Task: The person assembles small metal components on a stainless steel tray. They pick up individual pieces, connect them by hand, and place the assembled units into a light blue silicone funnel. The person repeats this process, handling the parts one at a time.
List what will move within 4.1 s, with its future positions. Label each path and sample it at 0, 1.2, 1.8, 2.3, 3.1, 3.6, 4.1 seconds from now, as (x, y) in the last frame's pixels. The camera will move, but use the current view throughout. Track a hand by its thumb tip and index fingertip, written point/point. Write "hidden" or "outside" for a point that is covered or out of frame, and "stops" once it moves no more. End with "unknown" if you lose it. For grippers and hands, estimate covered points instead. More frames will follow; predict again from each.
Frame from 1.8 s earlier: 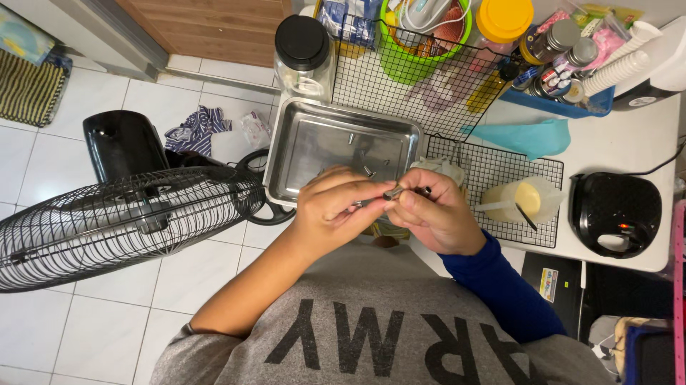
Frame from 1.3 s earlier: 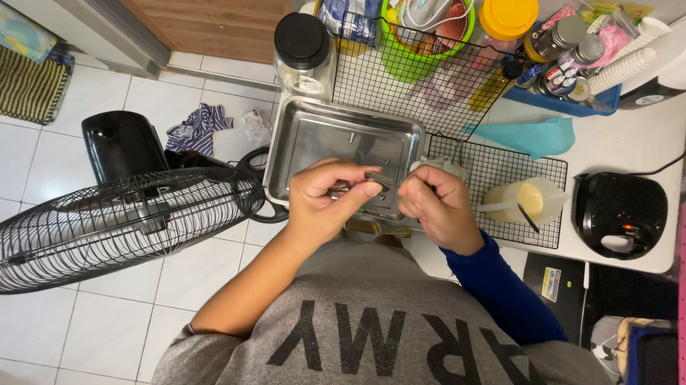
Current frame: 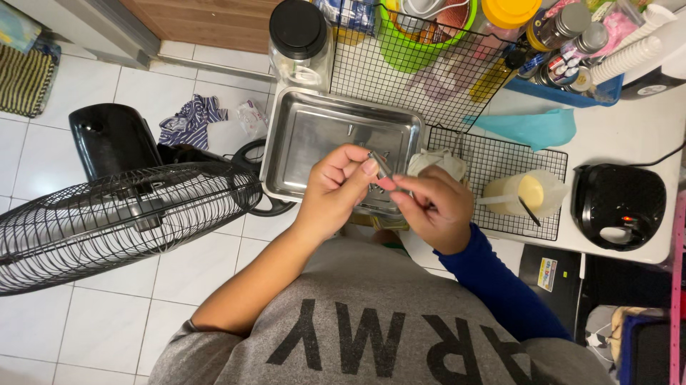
small metal piping tip: (381, 166) (397, 192) (399, 193) (399, 191) (388, 156) (385, 168) hidden
small metal piping tip: hidden hidden hidden hidden hidden (324, 194) (342, 184)
small metal piping tip: hidden (370, 195) (371, 196) (371, 195) (366, 165) hidden hidden
left hand: (370, 164)/(376, 168) (397, 201)/(393, 185) (400, 205)/(393, 190) (401, 203)/(390, 188) (341, 165)/(345, 149) (321, 188)/(329, 180) (360, 183)/(362, 178)
right hand: (395, 191)/(400, 174) (405, 196)/(400, 183) (404, 199)/(400, 190) (405, 198)/(402, 191) (392, 162)/(394, 162) (393, 166)/(397, 167) (374, 175)/(391, 127)

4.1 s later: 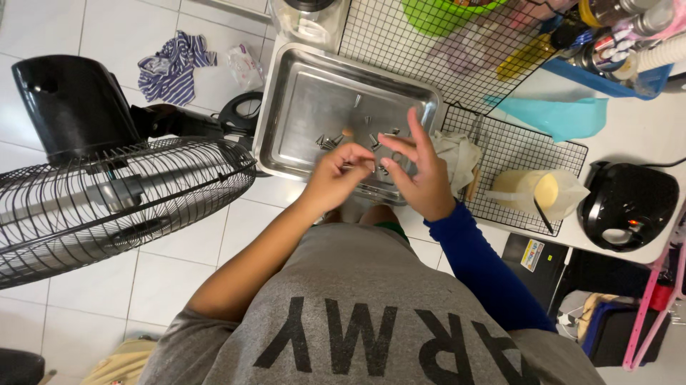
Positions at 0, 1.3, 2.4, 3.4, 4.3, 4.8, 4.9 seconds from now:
small metal piping tip: hidden (412, 193) (459, 156) outside outside outside outside
small metal piping tip: (347, 166) hidden (376, 143) (603, 178) outside outside outside
left hand: (368, 167)/(371, 162) (398, 196)/(392, 180) (370, 136)/(391, 114) (592, 182)/(620, 161) outside outside outside
right hand: (385, 161)/(413, 109) (416, 190)/(407, 163) (451, 161)/(453, 142) (598, 194)/(619, 176) (658, 222)/outside (678, 227)/outside (678, 227)/outside

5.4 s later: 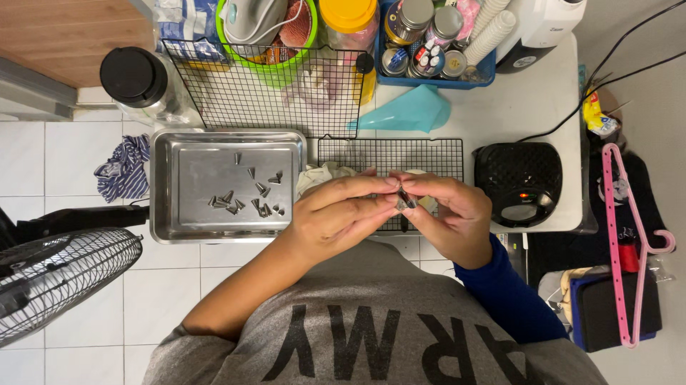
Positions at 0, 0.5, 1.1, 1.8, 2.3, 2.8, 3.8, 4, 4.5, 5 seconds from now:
small metal piping tip: (409, 201) (427, 186) (386, 113) (373, 132) (347, 132) stops
small metal piping tip: (401, 204) (410, 194) (382, 121) (380, 133) (368, 131) hidden hidden hidden hidden hidden
left hand: (395, 214)/(392, 199) (405, 205)/(406, 190) (380, 146)/(379, 120) (285, 205)/(286, 196) (266, 209)/(269, 200) (229, 227)/(232, 233) (219, 215)/(230, 209) (192, 213)/(204, 203) (213, 208)/(223, 207) (235, 216)/(235, 208)
right hand: (406, 207)/(410, 186) (413, 202)/(415, 176) (386, 127)/(384, 116) (382, 137)/(379, 131) (375, 122)/(373, 117) (277, 176)/(290, 172) (214, 226)/(203, 212) (193, 220)/(178, 196) (231, 210)/(230, 193) (277, 199)/(280, 188)

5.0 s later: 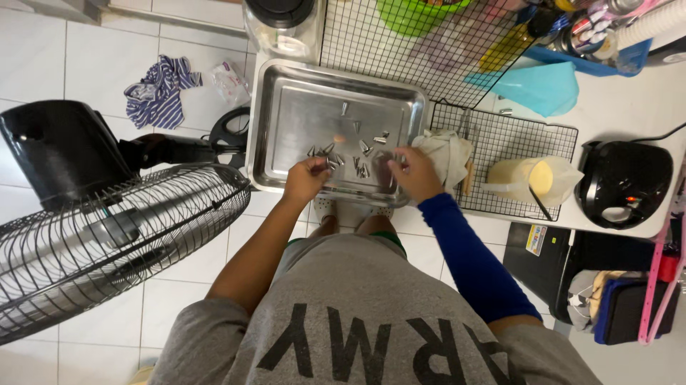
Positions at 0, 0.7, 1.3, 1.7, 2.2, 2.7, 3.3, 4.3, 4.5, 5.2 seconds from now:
black wire cooling rack: (416, 43) (415, 25) (444, 47) (338, 113) (331, 129) (347, 120) (366, 66) (381, 68) (385, 78) (431, 55)
left hand: (330, 172)/(328, 163) (324, 171)/(325, 167) (354, 163)/(356, 155) (336, 163)/(340, 157) (323, 187)/(326, 175) (328, 178)/(325, 167) (361, 120)/(362, 121) (375, 145)/(382, 148) (390, 132)/(399, 134) (415, 87)/(407, 78)
right hand: (391, 164)/(393, 153) (437, 9)/outside (473, 27)/(484, 30) (391, 50)/(393, 62) (360, 86)/(360, 72) (471, 118)/(461, 118) (434, 85)/(462, 63) (442, 80)/(468, 25) (465, 87)/(485, 27) (533, 59)/(536, 50)

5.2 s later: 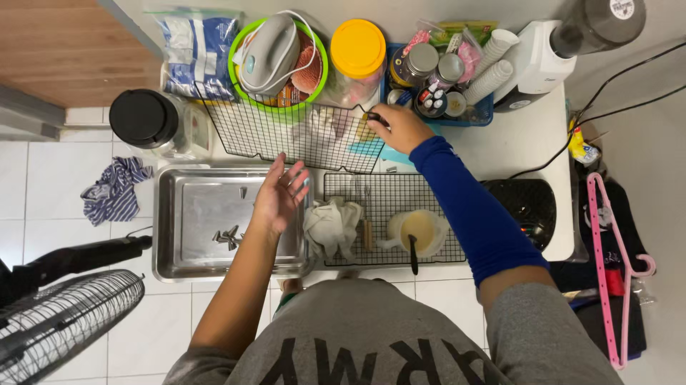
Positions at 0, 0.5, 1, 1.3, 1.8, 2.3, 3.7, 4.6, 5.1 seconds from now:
light blue silicone piping bag (funnel): (399, 156) (399, 156) (419, 143) (427, 162) (238, 301) (158, 306) (203, 292) (193, 284) (188, 284)
black wire cooling rack: (298, 130) (286, 123) stops
bunch of metal piping tips: hidden hidden hidden hidden hidden hidden (270, 214) (183, 276) (268, 236)
left hand: (279, 164)/(282, 154) (279, 183)/(289, 173) (280, 194)/(291, 185) (342, 219)/(331, 187) (276, 303)/(248, 235) (209, 301)/(176, 263) (217, 309)/(199, 279) (217, 306)/(205, 270) (203, 302)/(190, 270)
right hand: (370, 124)/(374, 115) (431, 112)/(432, 113) (443, 141)/(445, 141) (437, 180)/(444, 162) (276, 316)/(267, 313) (185, 301)/(186, 282) (264, 221)/(270, 206) (199, 281)/(190, 273) (261, 246)/(269, 224)

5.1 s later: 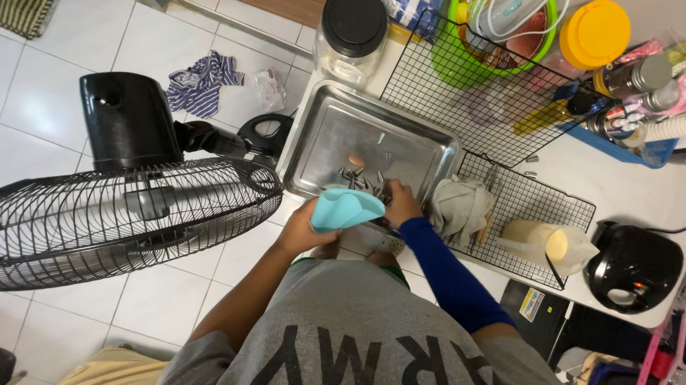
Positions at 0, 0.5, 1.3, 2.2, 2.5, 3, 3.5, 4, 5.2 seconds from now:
light blue silicone piping bag (funnel): (345, 210) (338, 208) (359, 204) (357, 196) (362, 191) stops
bunch of metal piping tips: (386, 195) (391, 188) (427, 172) (394, 194) (404, 188) (434, 202) (448, 181) (465, 182) (486, 170)
left hand: (339, 233)/(334, 197) (334, 234)/(325, 197) (357, 228)/(351, 187) (364, 217)/(349, 174) (366, 217)/(352, 169) (367, 223)/(353, 182) (364, 217)/(351, 170) (364, 220)/(352, 173) (365, 224)/(353, 179)
right hand: (375, 202)/(390, 184) (382, 191)/(387, 182) (448, 159)/(438, 162) (398, 202)/(394, 194) (410, 197)/(409, 190) (410, 196)/(398, 186) (465, 172)/(438, 155) (486, 161)/(457, 175) (503, 173)/(510, 162)

